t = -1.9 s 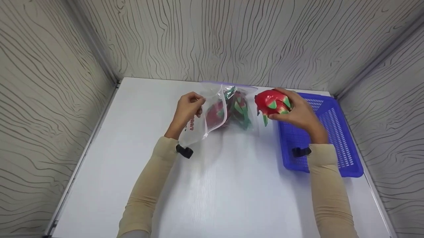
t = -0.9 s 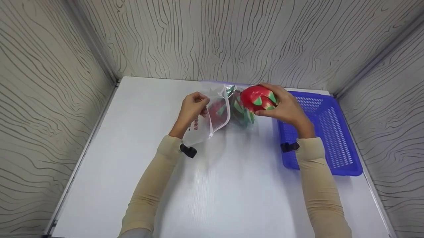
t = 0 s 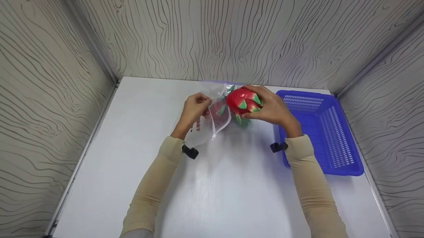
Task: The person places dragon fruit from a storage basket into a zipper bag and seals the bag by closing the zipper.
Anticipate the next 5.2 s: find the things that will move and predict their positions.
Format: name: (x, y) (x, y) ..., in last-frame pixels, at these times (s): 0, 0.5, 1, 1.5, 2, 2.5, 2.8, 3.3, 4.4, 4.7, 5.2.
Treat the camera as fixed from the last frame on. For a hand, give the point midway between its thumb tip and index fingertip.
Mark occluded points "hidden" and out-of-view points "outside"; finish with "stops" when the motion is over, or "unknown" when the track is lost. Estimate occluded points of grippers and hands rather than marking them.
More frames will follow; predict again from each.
red dragon fruit with green leaves: (243, 102) (236, 105) (231, 109) (228, 111) (226, 113) (223, 114) (222, 113) (221, 112) (211, 127) (209, 129) (205, 132)
clear zipper bag with red lettering: (205, 122) (205, 123) (202, 125) (196, 124) (193, 122) (191, 121) (189, 121) (201, 125) (205, 126) stops
right hand: (248, 108) (241, 110) (235, 114) (232, 117) (227, 120) (225, 119) (224, 117) (227, 114) (220, 123) (221, 128) (219, 128)

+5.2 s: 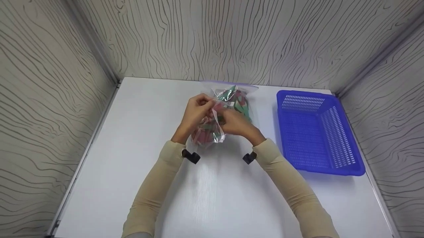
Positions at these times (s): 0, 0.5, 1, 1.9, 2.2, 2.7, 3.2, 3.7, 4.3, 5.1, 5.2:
red dragon fruit with green leaves: (206, 132) (206, 135) (207, 135) (209, 134) (210, 134) (208, 135) (201, 141) (217, 138) (223, 132) stops
clear zipper bag with red lettering: (206, 127) (208, 129) (210, 129) (213, 128) (212, 130) (212, 131) (210, 133) (223, 127) stops
left hand: (220, 108) (219, 109) (220, 110) (225, 105) (233, 110) (229, 112) (216, 102) (204, 100) (196, 106) stops
right hand: (220, 128) (225, 125) (231, 142) (228, 147) (230, 147) (234, 145) (243, 133) (259, 121) (268, 113) (265, 116) (266, 116)

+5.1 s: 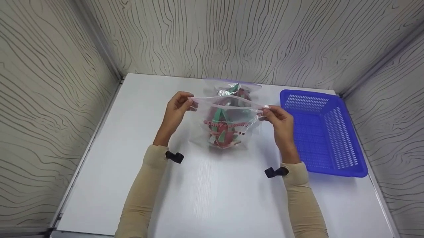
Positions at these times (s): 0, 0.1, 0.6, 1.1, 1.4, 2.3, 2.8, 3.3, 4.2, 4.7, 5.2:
red dragon fruit with green leaves: (222, 132) (222, 131) (220, 132) (221, 138) (224, 140) (220, 140) (219, 141) (220, 139) (223, 137) stops
left hand: (198, 105) (198, 103) (213, 91) (262, 93) (271, 103) (266, 109) (264, 109) (262, 109) (252, 108) (247, 107) (244, 106)

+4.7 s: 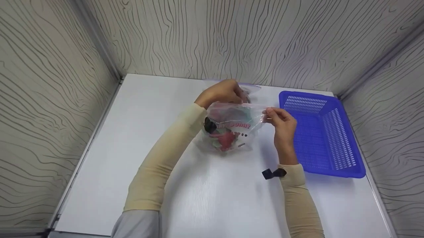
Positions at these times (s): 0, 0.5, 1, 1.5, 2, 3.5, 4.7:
left hand: (247, 108) (243, 107) (241, 106) (238, 105) (235, 104) (220, 101) (212, 100)
right hand: (273, 114) (276, 115) (277, 115) (279, 114) (280, 114) stops

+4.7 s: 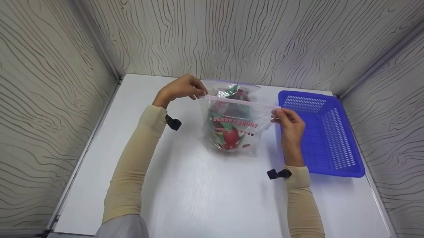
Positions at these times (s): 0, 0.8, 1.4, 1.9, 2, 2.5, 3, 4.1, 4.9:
red dragon fruit with green leaves: (227, 136) (227, 135) (229, 137) (231, 137) (231, 136) (230, 135) (230, 135) (214, 121) (198, 116)
clear zipper bag with red lettering: (235, 125) (234, 126) (234, 126) (234, 125) (235, 125) (234, 124) (233, 121) (218, 104) (200, 99)
left hand: (212, 100) (219, 131) (222, 134) (224, 135) (224, 135) (223, 135) (223, 134) (204, 118) (186, 114)
right hand: (282, 115) (282, 119) (256, 139) (250, 142) (250, 143) (250, 143) (250, 141) (237, 127) (220, 122)

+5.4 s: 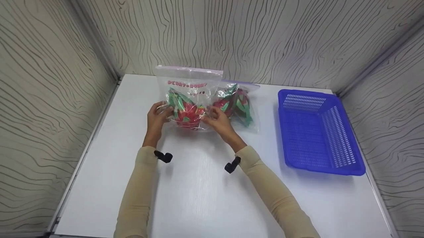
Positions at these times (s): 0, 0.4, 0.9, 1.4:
red dragon fruit with green leaves: (187, 113) (185, 113) (181, 113) (178, 113)
clear zipper bag with red lettering: (188, 98) (186, 98) (183, 100) (180, 102)

